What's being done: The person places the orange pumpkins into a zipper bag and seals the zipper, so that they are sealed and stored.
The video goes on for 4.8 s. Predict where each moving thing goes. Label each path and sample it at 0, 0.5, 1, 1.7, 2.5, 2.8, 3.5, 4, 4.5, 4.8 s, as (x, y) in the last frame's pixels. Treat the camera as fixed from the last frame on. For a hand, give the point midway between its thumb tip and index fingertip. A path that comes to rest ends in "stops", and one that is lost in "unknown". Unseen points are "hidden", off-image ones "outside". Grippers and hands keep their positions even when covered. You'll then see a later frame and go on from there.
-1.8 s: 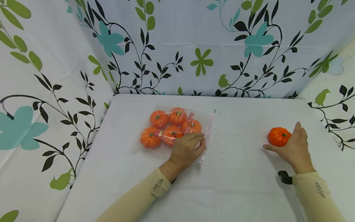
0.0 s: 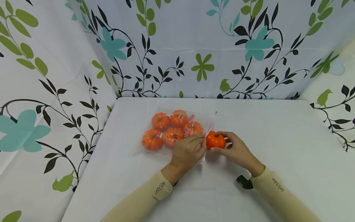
small orange pumpkin: (216, 141) (204, 144) (203, 144) (193, 144) (179, 143) (176, 143) (184, 145) stops
left hand: (202, 140) (201, 141) (201, 142) (201, 142) (202, 144) (202, 143) (206, 140) (207, 146) (201, 152) (199, 161)
right hand: (212, 141) (201, 144) (201, 145) (200, 145) (197, 143) (197, 142) (204, 143) (214, 144) (210, 157) (206, 163)

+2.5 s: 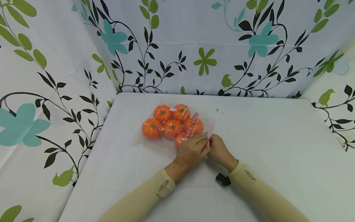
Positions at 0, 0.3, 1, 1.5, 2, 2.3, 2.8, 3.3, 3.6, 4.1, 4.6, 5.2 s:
clear zipper bag of pumpkins: (175, 127) (174, 126) (178, 127) (179, 128) (179, 129) (178, 129) (178, 129) (178, 129) (178, 129) (178, 129) (178, 129) (180, 132)
left hand: (205, 141) (204, 141) (209, 138) (210, 143) (203, 149) (201, 159) (199, 160) (201, 161) (202, 160) (201, 161) stops
right hand: (199, 141) (199, 140) (206, 141) (216, 142) (212, 154) (207, 161) (202, 164) (203, 163) (203, 162) (203, 160) (205, 154) (209, 139)

